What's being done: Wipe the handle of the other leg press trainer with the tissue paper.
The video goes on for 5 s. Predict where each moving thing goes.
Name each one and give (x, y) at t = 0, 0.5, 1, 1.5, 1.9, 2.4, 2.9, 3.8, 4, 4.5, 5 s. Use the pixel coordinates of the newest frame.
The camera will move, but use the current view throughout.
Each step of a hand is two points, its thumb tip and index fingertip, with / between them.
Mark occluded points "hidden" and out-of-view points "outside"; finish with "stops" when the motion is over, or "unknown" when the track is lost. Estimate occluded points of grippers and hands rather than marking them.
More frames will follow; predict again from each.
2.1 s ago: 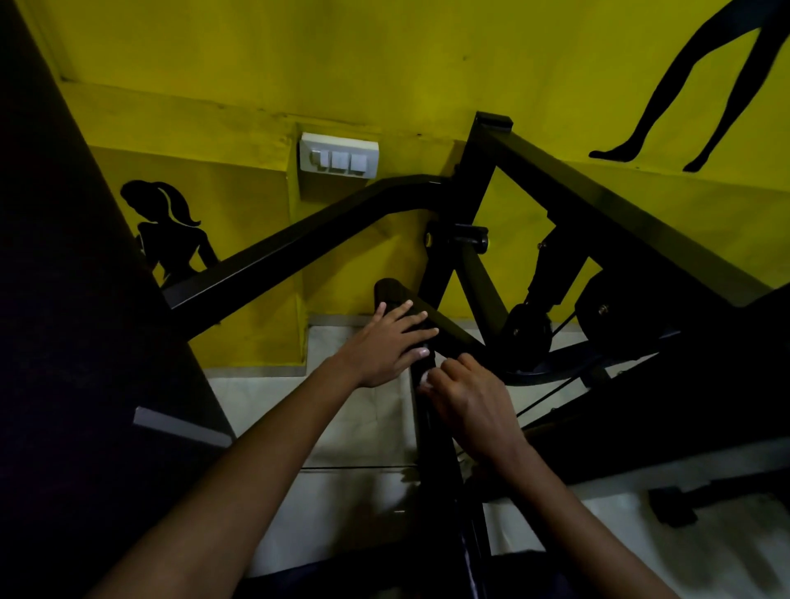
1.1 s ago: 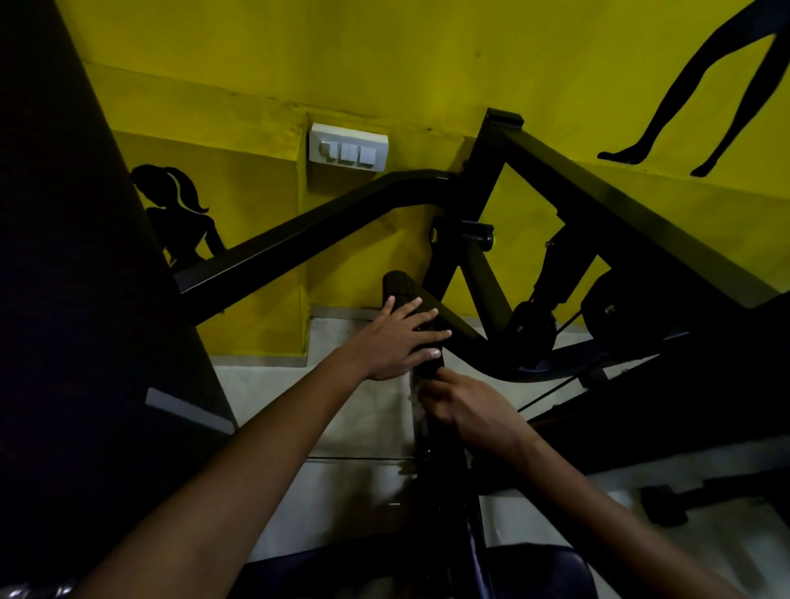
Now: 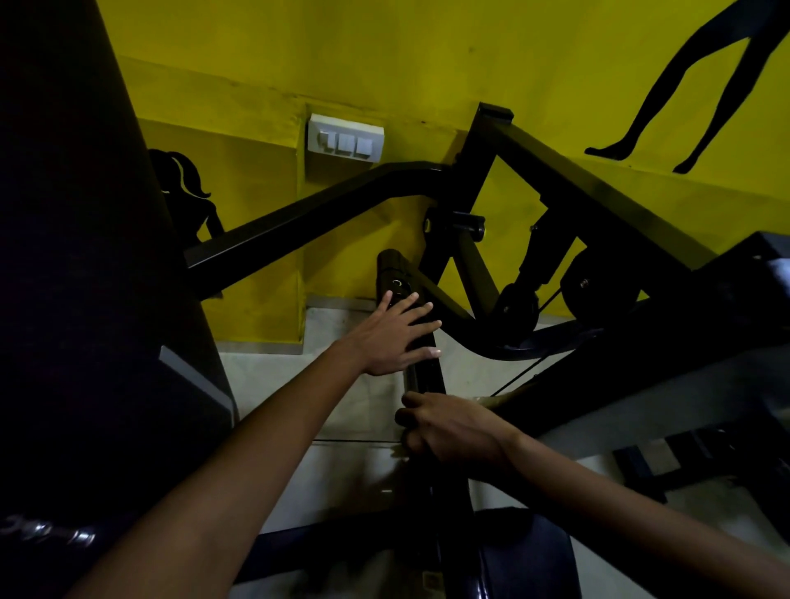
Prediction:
left hand: (436, 350)/(439, 318) (437, 360)/(437, 323) (439, 377)/(437, 333) (442, 392)/(437, 343) (444, 397)/(439, 347) (445, 402)/(439, 351) (442, 368)/(439, 330) (411, 305)/(421, 287) (408, 303)/(422, 283) (411, 293)/(418, 276) (445, 332)/(450, 291)
right hand: (399, 435)/(420, 436) (395, 458)/(412, 455) (387, 483)/(396, 481) (390, 508)/(396, 498) (399, 526)/(408, 521) outside (405, 490)/(429, 490) (415, 361)/(431, 364) (412, 334)/(418, 338) (420, 319)/(410, 308) (486, 316)/(485, 309)

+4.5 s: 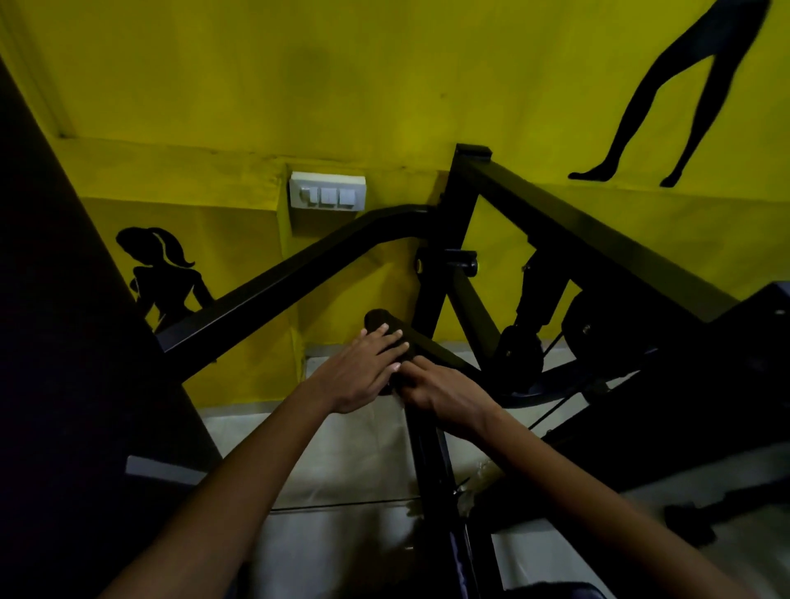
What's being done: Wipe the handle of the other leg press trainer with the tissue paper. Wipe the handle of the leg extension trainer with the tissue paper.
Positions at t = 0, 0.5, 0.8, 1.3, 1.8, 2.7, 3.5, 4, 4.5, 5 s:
white tissue paper: hidden (472, 394) (532, 449) outside hidden hidden hidden hidden hidden hidden
left hand: (400, 362)/(407, 339) (435, 427)/(436, 374) (476, 527)/(475, 444) outside unknown
right hand: (412, 391)/(402, 377) (481, 396)/(479, 384) (539, 452)/(548, 446) outside unknown

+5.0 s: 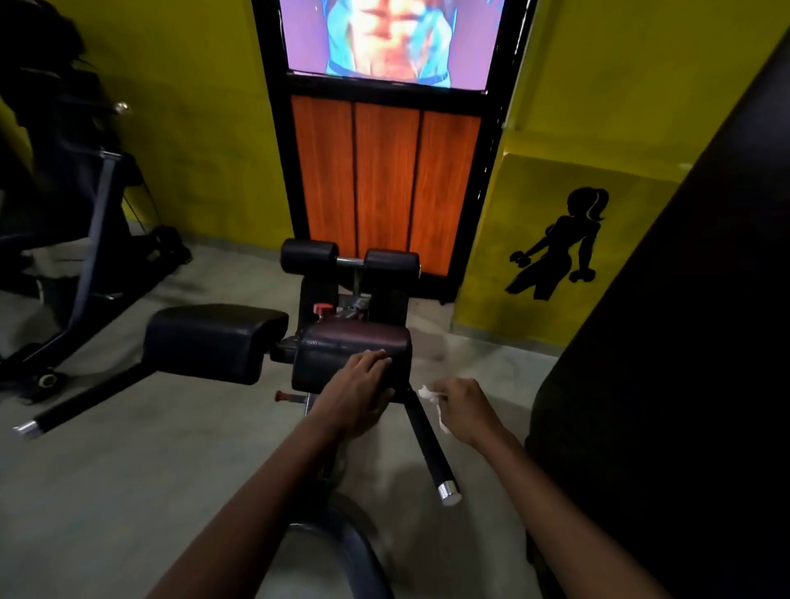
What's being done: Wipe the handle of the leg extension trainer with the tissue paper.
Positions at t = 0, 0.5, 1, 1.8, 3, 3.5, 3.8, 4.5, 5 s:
white tissue paper: (432, 399) (419, 394) (413, 397) (423, 410) (432, 439) (432, 448) (441, 461) (419, 394) (416, 405)
left hand: (394, 387)/(392, 349) (396, 379)/(392, 344) (395, 375)/(388, 341) (395, 374)/(387, 340) (390, 387)/(387, 349) (390, 386)/(387, 349) (390, 386)/(388, 348) (379, 380)/(390, 342) (378, 379)/(389, 341)
right hand: (444, 400)/(426, 389) (425, 395)/(414, 390) (412, 392)/(411, 395) (422, 405)/(423, 407) (433, 433)/(431, 438) (433, 448)/(430, 448) (446, 463)/(440, 454) (419, 394)/(418, 385) (417, 409)/(419, 406)

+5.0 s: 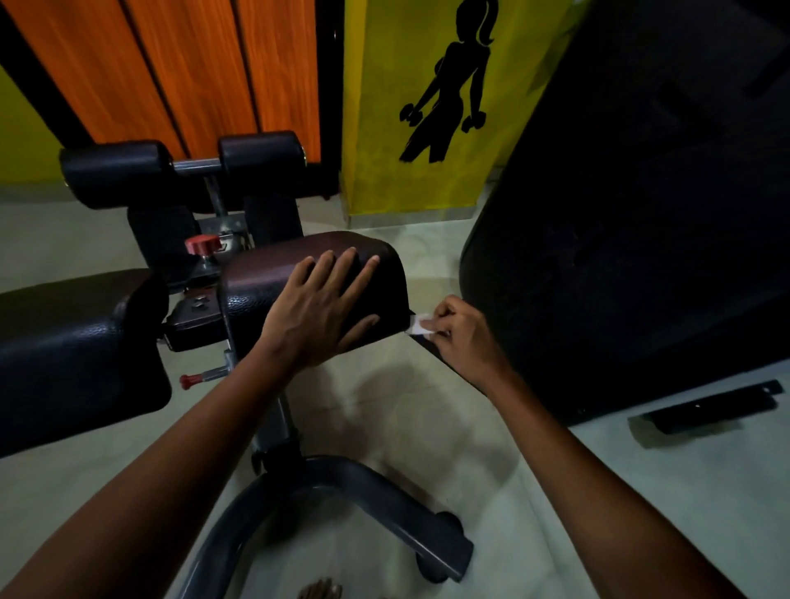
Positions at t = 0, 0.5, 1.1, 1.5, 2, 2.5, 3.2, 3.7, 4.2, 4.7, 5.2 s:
white tissue paper: (421, 325) (415, 333) (438, 351) (450, 363) (469, 380) (450, 364) (429, 347) (417, 338) (435, 356) (445, 362) (469, 377)
right hand: (425, 328)/(424, 324) (421, 339)/(414, 334) (448, 348)/(441, 348) (458, 359)/(449, 356) (478, 375)/(469, 375) (451, 346)/(442, 356) (421, 341)/(414, 345) (443, 361)/(439, 364) (458, 367)/(437, 365) (472, 381)/(453, 380) (504, 386)/(476, 385)

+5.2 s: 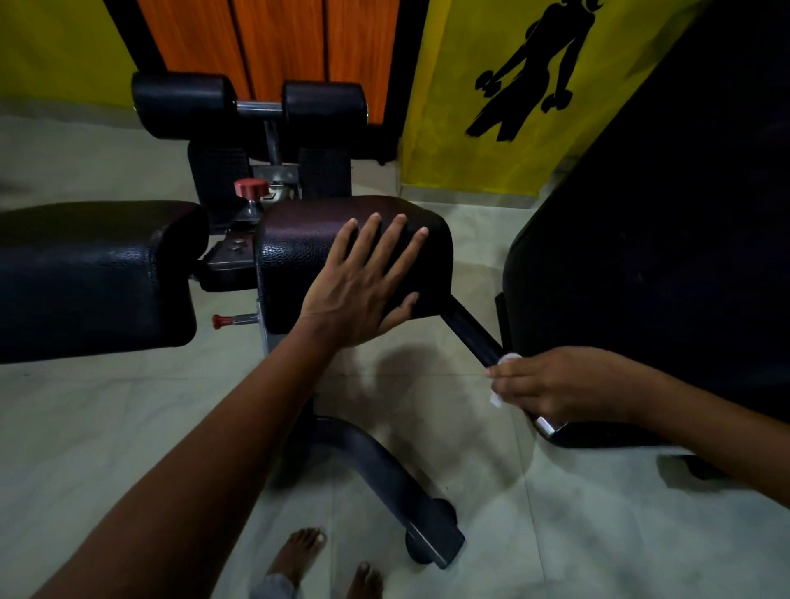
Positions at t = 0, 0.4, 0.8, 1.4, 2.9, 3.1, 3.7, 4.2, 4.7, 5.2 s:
white tissue paper: (501, 378) (456, 341) (461, 297) (468, 313) (484, 373) (513, 346) (491, 339) (510, 356) (511, 416) (516, 381)
right hand: (538, 396)/(507, 388) (475, 337)/(453, 331) (447, 298)/(437, 290) (472, 314)/(461, 301) (507, 370)/(489, 370) (506, 340)/(498, 329) (497, 347)/(484, 339) (520, 353)/(503, 349) (539, 396)/(524, 394) (516, 382)/(511, 373)

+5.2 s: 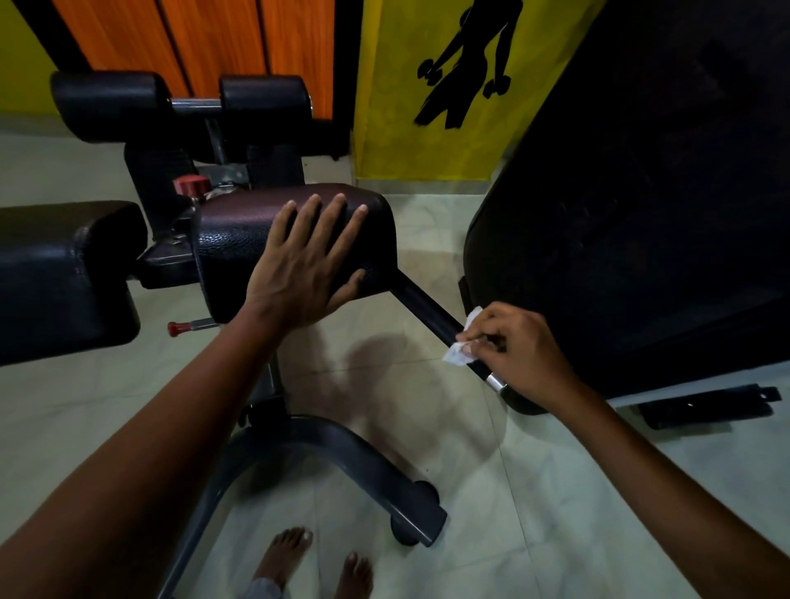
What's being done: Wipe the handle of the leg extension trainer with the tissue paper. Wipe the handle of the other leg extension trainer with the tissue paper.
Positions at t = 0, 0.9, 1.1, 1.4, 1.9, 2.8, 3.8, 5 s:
white tissue paper: (464, 343) (493, 181) (498, 83) outside hidden hidden hidden hidden
left hand: (360, 267)/(352, 204) (363, 223)/(362, 189) (357, 179)/(356, 118) (226, 111)/outside unknown
right hand: (464, 344)/(459, 337) (496, 163)/(504, 173) (498, 59)/(511, 78) outside unknown

